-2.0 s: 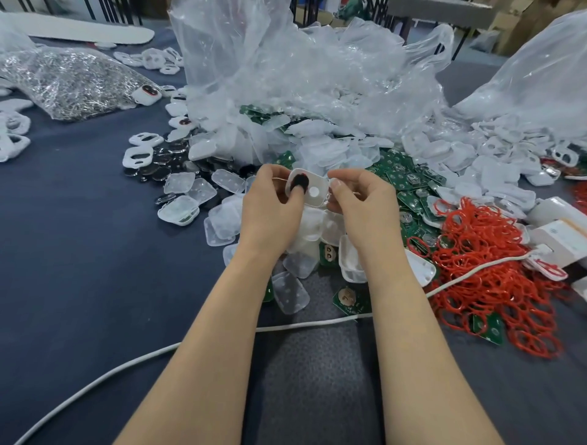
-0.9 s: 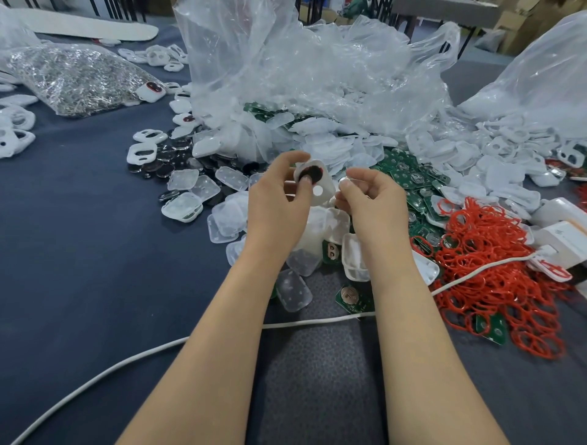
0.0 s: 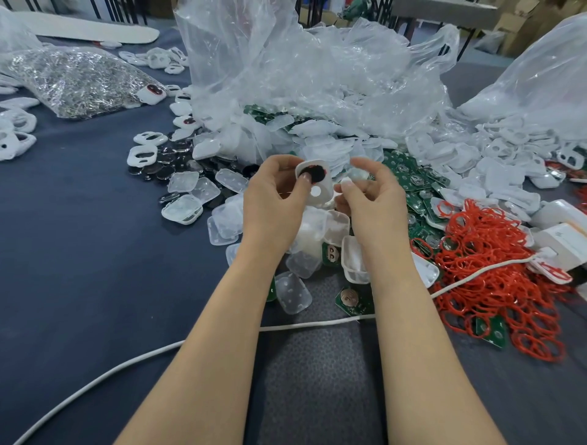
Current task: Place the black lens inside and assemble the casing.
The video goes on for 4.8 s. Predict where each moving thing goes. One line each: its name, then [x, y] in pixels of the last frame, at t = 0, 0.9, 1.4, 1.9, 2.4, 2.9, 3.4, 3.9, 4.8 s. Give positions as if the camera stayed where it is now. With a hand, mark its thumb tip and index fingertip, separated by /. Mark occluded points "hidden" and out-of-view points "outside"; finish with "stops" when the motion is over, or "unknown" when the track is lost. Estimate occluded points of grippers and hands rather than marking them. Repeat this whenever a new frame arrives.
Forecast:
white casing with black lens: [315, 182] [311, 185] [304, 184] [300, 176] [310, 180] [334, 180] [321, 173] [307, 166] [322, 189]
small white round button: [346, 183] hidden hidden [346, 177] hidden hidden hidden hidden [331, 189]
left hand: [306, 174]/[305, 162] [303, 180]/[306, 171] [298, 176]/[298, 170] [292, 175]/[284, 172] [302, 176]/[296, 173] [316, 183]/[317, 179] [300, 178]/[304, 167] [303, 169]/[301, 172] [322, 186]/[316, 186]
right hand: [346, 185]/[345, 164] [331, 183]/[324, 179] [320, 184]/[317, 178] [347, 177]/[348, 172] [327, 176]/[321, 179] [345, 185]/[344, 166] [349, 176]/[344, 159] [321, 173]/[331, 165] [340, 173]/[340, 181]

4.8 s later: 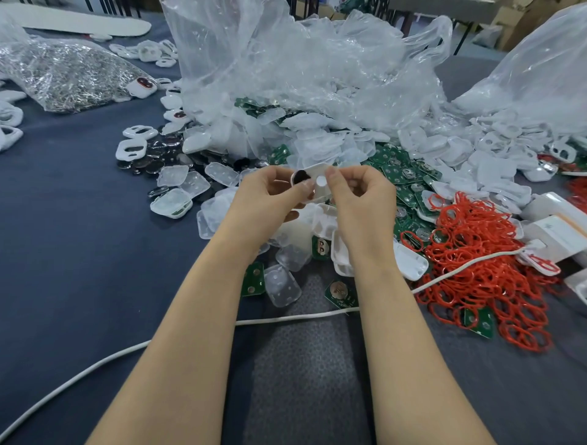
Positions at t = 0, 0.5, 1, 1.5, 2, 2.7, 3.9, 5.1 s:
white casing with black lens: [312, 182] [312, 182] [312, 180] [315, 177] [316, 176] [324, 184] [298, 177] [319, 172]
left hand: [311, 178]/[306, 178] [313, 174]/[314, 186] [314, 179]/[308, 182] [320, 181]/[315, 178] [316, 174]/[312, 175] [328, 185]/[323, 170] [294, 169]/[294, 165] [306, 175]/[325, 159]

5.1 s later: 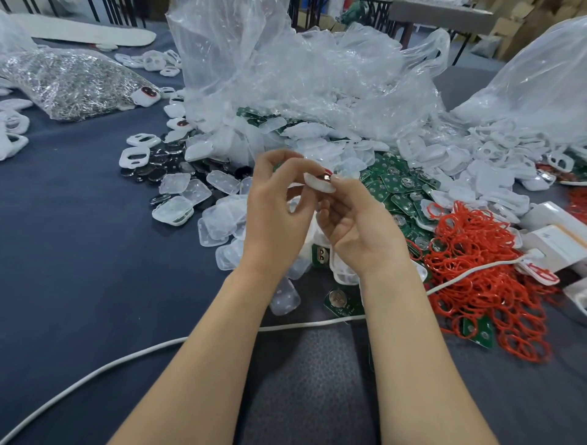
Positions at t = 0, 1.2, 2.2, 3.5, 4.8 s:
white casing with black lens: [319, 182] [313, 171] [307, 174] [317, 195] [299, 181]
left hand: [306, 184]/[325, 169] [301, 178]/[300, 165] [298, 180]/[295, 170] [310, 190]/[313, 181] [291, 174]/[292, 168]
right hand: [327, 177]/[320, 182] [331, 179]/[335, 185] [332, 199]/[323, 186] [321, 188]/[313, 203] [327, 183]/[326, 172]

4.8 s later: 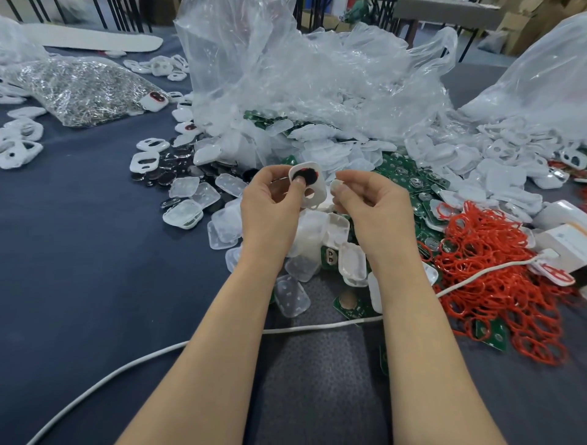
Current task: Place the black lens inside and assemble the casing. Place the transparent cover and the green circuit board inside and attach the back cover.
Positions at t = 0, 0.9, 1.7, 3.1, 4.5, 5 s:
white casing with black lens: [307, 184] [309, 185] [320, 188] [300, 188] [290, 184] [282, 182]
left hand: [299, 177]/[300, 171] [302, 183]/[302, 179] [318, 194]/[314, 181] [299, 194]/[296, 175] [292, 192]/[285, 172] [284, 191]/[275, 170]
right hand: [335, 186]/[334, 174] [316, 195]/[310, 190] [323, 196]/[328, 189] [411, 212]/[413, 193] [382, 197]/[392, 177] [309, 222]/[318, 212]

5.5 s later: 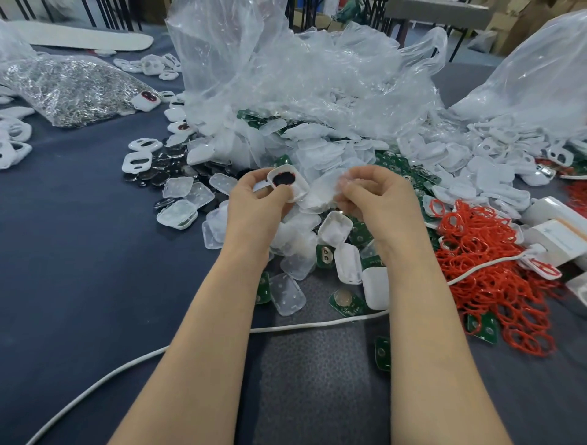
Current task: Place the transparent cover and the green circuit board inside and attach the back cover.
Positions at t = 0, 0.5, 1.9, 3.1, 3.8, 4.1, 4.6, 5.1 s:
white casing with black lens: [288, 183] [303, 190] [299, 187] [320, 210] [321, 211] [319, 203] [312, 201] [312, 199]
transparent plastic cover: [326, 187] [320, 171] [300, 185] [329, 203] [322, 210] [320, 202] [320, 193] [337, 183]
left hand: [288, 190]/[281, 170] [292, 182]/[297, 176] [288, 187]/[297, 174] [306, 205]/[323, 196] [305, 204]/[323, 197] [302, 196]/[316, 189] [296, 193]/[312, 184] [296, 192]/[311, 186]
right hand: [338, 181]/[341, 175] [333, 168]/[336, 156] [313, 178]/[315, 176] [336, 184]/[323, 173] [321, 189]/[323, 169] [336, 184]/[333, 183] [330, 183]/[331, 183] [346, 170]/[347, 171]

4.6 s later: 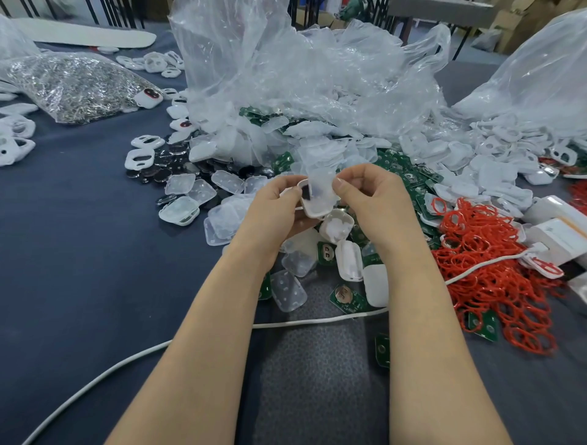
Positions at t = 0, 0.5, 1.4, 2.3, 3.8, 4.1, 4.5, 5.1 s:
white casing with black lens: [315, 198] [314, 196] [316, 199] [318, 199] [302, 193] [305, 193] [308, 197] [312, 202]
transparent plastic cover: [322, 190] [339, 180] [335, 184] [319, 199] [302, 192] [305, 193] [308, 197] [312, 203]
green circuit board: hidden hidden hidden hidden [373, 197] [372, 182] [340, 178] [322, 192]
left hand: [298, 190]/[314, 181] [298, 189]/[314, 183] [301, 191]/[316, 185] [311, 203]/[319, 186] [311, 201]/[300, 183] [304, 190]/[305, 185] [296, 188]/[311, 187] [298, 190]/[316, 192]
right hand: [333, 180]/[333, 180] [348, 167]/[349, 168] [340, 170]/[334, 151] [332, 173]/[337, 164] [364, 199]/[384, 191] [387, 180]/[383, 177] [349, 177]/[339, 169] [331, 181]/[330, 174]

